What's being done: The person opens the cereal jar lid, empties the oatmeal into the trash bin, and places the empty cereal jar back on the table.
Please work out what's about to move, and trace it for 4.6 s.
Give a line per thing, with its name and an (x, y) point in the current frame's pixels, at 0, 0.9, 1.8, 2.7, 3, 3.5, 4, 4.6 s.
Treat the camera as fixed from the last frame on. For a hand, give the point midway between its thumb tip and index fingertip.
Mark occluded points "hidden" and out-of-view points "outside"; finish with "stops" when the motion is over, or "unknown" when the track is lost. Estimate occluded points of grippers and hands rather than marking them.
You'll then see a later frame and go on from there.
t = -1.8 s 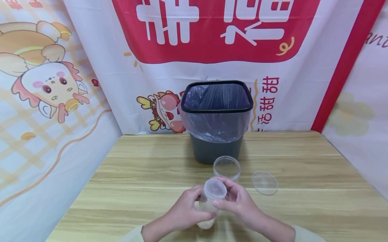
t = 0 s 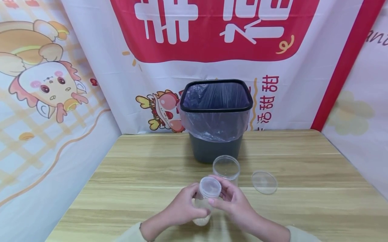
small translucent jar lid: (210, 187) (214, 188) (218, 183) (245, 171) (254, 169) (252, 177) (248, 187) (247, 193)
right hand: (206, 187) (208, 187) (213, 181) (239, 171) (247, 169) (244, 176) (240, 185) (241, 189)

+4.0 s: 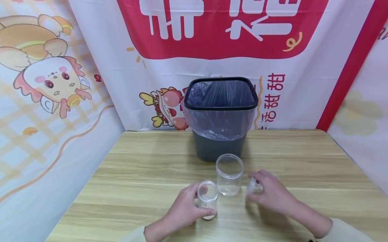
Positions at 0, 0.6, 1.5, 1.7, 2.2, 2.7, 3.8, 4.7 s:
narrow clear plastic cereal jar: (208, 201) (208, 200) (208, 200) (207, 201) (208, 201) (208, 201) (216, 201) (218, 201)
small translucent jar lid: (252, 187) (250, 192) stops
left hand: (209, 199) (209, 199) (209, 199) (209, 199) (209, 198) (208, 193) (210, 191) (208, 196)
right hand: (244, 184) (244, 188) (244, 193) (245, 195) (243, 195) (241, 193) (232, 200) (217, 201)

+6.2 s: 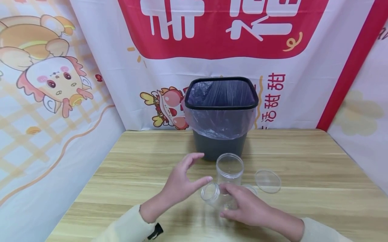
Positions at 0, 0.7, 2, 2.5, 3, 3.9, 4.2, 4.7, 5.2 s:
narrow clear plastic cereal jar: (221, 200) (222, 201) (237, 180) (253, 147) (262, 102) (246, 77) (244, 80) (242, 81) (241, 82)
left hand: (205, 166) (198, 120) (196, 102) stops
right hand: (216, 201) (217, 202) (231, 182) (247, 153) (255, 110) (243, 78) (241, 81) stops

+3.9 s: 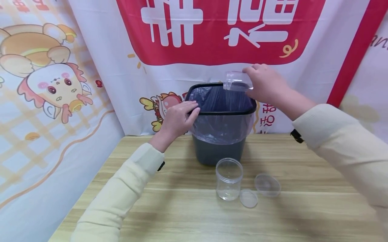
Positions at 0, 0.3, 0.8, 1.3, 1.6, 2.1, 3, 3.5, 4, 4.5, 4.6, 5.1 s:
narrow clear plastic cereal jar: (244, 82) (242, 85) (241, 86) (239, 87) (237, 88) (235, 87) (229, 91) (231, 91) (227, 82) (227, 81) (226, 89) (225, 94)
right hand: (241, 84) (239, 86) (239, 86) (238, 89) (237, 88) (232, 87) (224, 92) (227, 91) (224, 85) (224, 85) (223, 89) (223, 91)

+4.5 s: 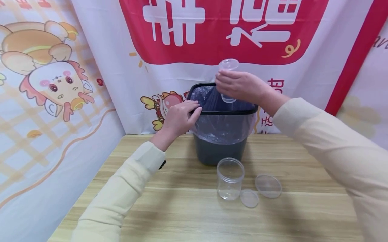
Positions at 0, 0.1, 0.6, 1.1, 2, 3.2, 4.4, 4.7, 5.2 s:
narrow clear plastic cereal jar: (229, 81) (227, 89) (227, 93) (227, 90) (228, 79) (236, 84) (256, 79) (261, 83) (270, 101)
right hand: (226, 84) (225, 88) (225, 91) (225, 88) (224, 81) (232, 82) (254, 82) (258, 89) (265, 110)

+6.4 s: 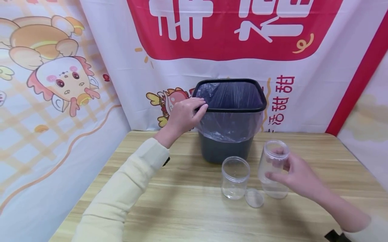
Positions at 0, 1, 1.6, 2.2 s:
narrow clear plastic cereal jar: (273, 163) (253, 199) (244, 208) (242, 208)
right hand: (263, 163) (244, 200) (235, 209) (234, 210)

